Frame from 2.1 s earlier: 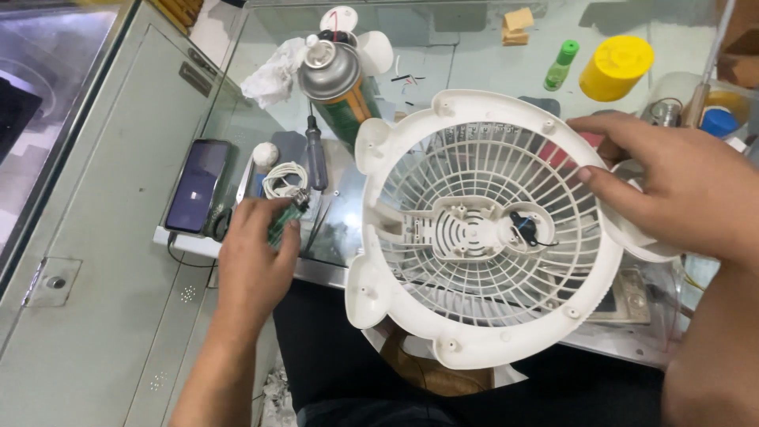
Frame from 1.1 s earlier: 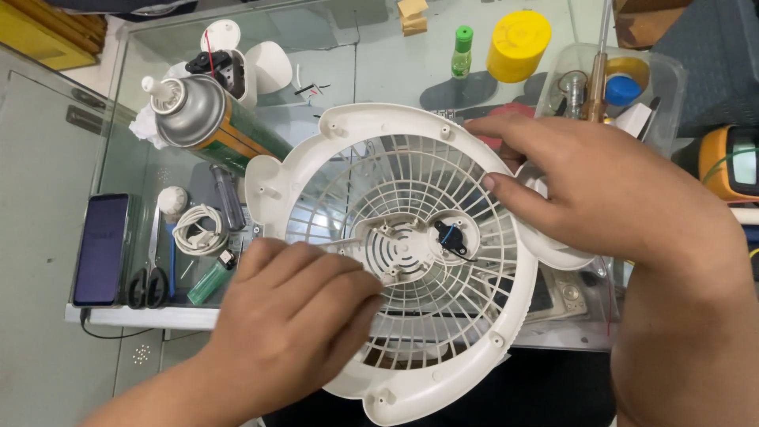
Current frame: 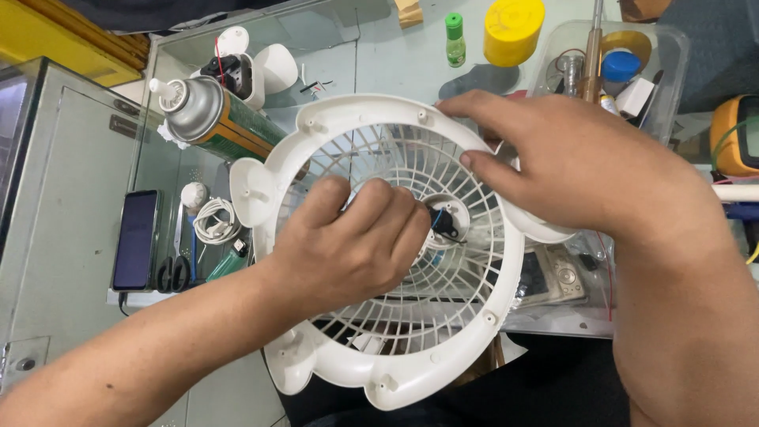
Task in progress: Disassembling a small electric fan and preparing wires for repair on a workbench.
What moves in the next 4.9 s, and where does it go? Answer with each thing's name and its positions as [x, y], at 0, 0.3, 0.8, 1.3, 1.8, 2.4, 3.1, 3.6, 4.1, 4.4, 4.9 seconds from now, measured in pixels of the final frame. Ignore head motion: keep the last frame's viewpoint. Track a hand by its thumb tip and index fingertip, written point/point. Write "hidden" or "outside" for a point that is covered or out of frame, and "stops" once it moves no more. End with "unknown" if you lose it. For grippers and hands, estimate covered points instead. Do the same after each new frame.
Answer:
white plastic fan grille housing: [389, 243] [394, 240] [397, 241] [452, 208] [403, 236] [392, 239] [391, 243] [394, 243] [441, 215] [432, 222] [417, 233]
translucent green lighter: [228, 263] [228, 263] [228, 263] [228, 263] [228, 263] [228, 263] [228, 263] [228, 263] [228, 263] [159, 280] [90, 313]
left hand: [409, 208]/[390, 235] [390, 177]/[377, 190] [269, 191]/[263, 207] [222, 241]/[223, 234] [285, 245]/[283, 243] [432, 227]/[420, 224] [426, 187]/[430, 193] [413, 175]/[411, 182] [187, 251]/[191, 242] [229, 264]/[217, 244] [205, 292]/[216, 249]
right hand: [468, 157]/[439, 106] [472, 150]/[449, 100] [469, 152]/[445, 102] [509, 134]/[493, 84] [470, 160]/[458, 104] [471, 159]/[446, 107] [472, 158]/[445, 110] [469, 159]/[446, 107] [504, 137]/[480, 90] unknown

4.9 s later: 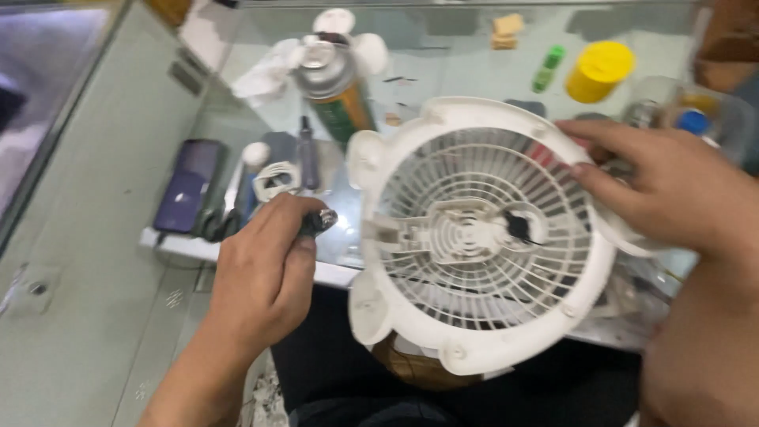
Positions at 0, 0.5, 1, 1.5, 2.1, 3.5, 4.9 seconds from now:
translucent green lighter: [313, 223] [499, 189] [495, 193] [492, 196] [493, 196] [502, 181] [496, 203]
left hand: [307, 243]/[322, 205] [535, 190]/[486, 216] [518, 177]/[482, 208] [504, 180]/[473, 202] [509, 212]/[497, 190] [513, 189]/[508, 182] [526, 173]/[485, 200]
right hand: [573, 166]/[557, 121] [586, 171]/[560, 123] stops

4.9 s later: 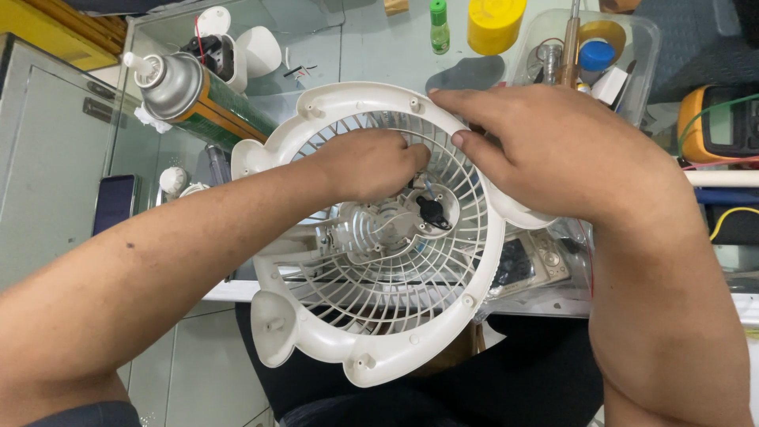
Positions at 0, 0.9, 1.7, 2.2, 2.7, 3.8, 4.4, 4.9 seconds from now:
translucent green lighter: [414, 181] [415, 186] [414, 189] [414, 189] [411, 189] [140, 197] [206, 257] [206, 257]
left hand: [421, 148]/[391, 183] [420, 158]/[399, 174] [414, 166]/[398, 178] [417, 163]/[397, 181] [422, 159]/[392, 201] [134, 212]/[159, 183] [197, 241]/[192, 226] [422, 186]/[429, 182]

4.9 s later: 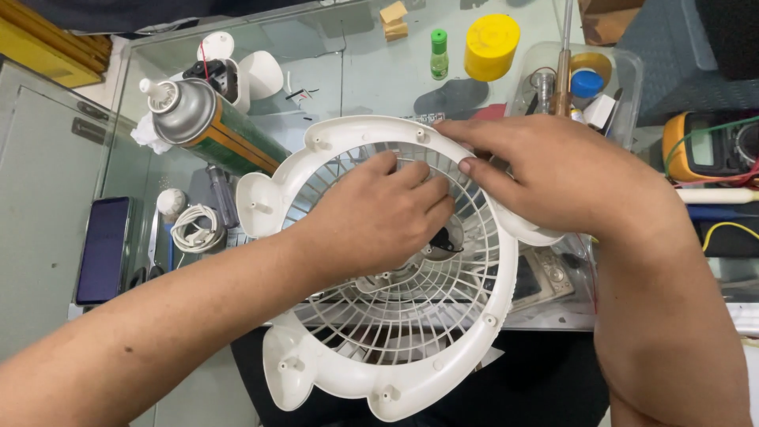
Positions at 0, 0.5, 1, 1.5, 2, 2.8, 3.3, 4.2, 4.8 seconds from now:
white plastic fan grille housing: [389, 259] [389, 262] [387, 258] [391, 250] [395, 251] [372, 256] [358, 238] [377, 256] [377, 256]
fan motor assembly with white blades and red wires: [223, 76] [223, 76] [223, 76] [223, 76] [223, 76] [223, 76] [223, 76] [223, 76] [202, 75]
left hand: [429, 207]/[435, 203] [433, 206]/[442, 204] [327, 158]/[338, 155] [267, 83]/[299, 62] [142, 316]/[169, 307] [314, 362]/[321, 364] [342, 356]/[346, 360] [145, 242]/[150, 221] [224, 132]/[158, 77]
right hand: [467, 167]/[438, 126] [466, 168]/[432, 126] [464, 167]/[431, 125] [463, 161]/[436, 117] [475, 154]/[452, 109] [533, 386]/[553, 309] [426, 378]/[430, 323] [541, 357]/[578, 262] outside/[599, 360]

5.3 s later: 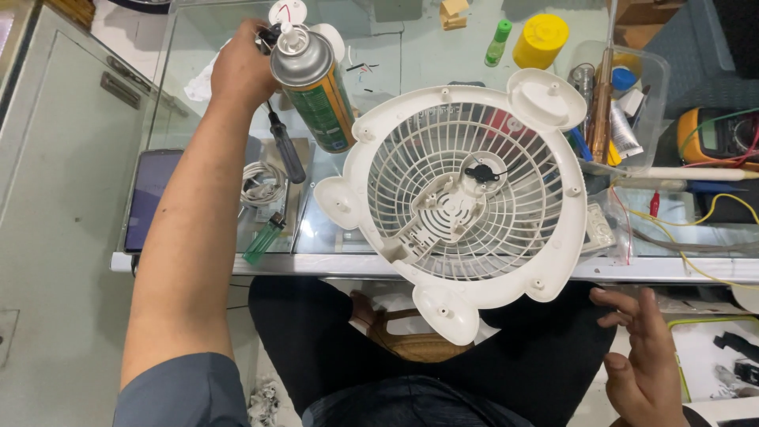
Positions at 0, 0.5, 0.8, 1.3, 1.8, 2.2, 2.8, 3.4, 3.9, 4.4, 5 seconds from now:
fan motor assembly with white blades and red wires: [275, 38] [274, 22] outside [355, 25] [452, 166] [447, 114] [481, 190] [436, 221] [423, 216] [434, 196] [425, 193]
left hand: [288, 57]/[270, 30] [254, 19]/[254, 17] outside [300, 27]/outside [424, 154]/[453, 124] [411, 106]/[445, 87] [450, 208]/[464, 120] [470, 198]/[483, 165] [480, 197]/[458, 192] [463, 194]/[496, 184] [430, 195]/[434, 173]
right hand: [616, 357]/[649, 290] [628, 348]/[650, 284] [620, 335]/[642, 265] [630, 326]/[662, 244] [599, 179]/[557, 120] [510, 203]/[604, 66] [601, 177]/[553, 126] [562, 190]/[536, 141] [553, 174]/[545, 143] [560, 170]/[551, 140] [540, 156]/[511, 147]

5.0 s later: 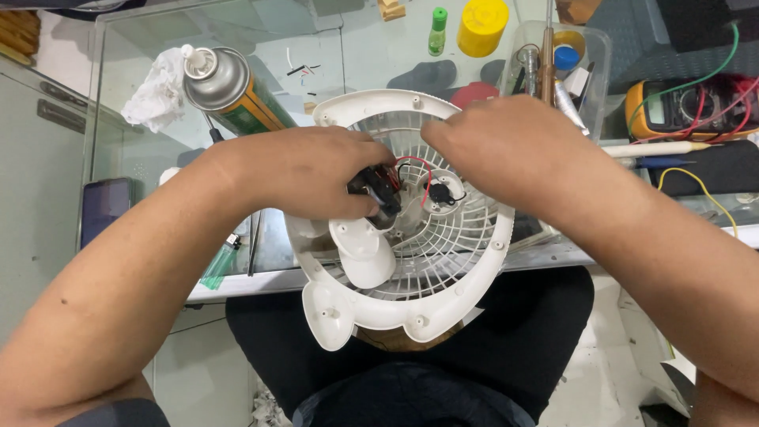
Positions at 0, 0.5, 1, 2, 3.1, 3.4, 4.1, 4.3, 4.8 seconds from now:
left hand: [373, 209]/[380, 183] [372, 223]/[396, 134] [367, 209]/[394, 135] [406, 156]/[434, 127] [415, 144]/[407, 146] [412, 140]/[405, 145] [398, 127]/[384, 105] [396, 140]/[384, 113] [368, 171]/[386, 163]
right hand: [486, 153]/[457, 146] [423, 166]/[416, 158] [416, 143]/[400, 137] [431, 150]/[444, 144] [450, 122]/[461, 124] [454, 124]/[466, 122] [478, 129]/[460, 139] [471, 143]/[458, 144] [419, 197]/[421, 151]

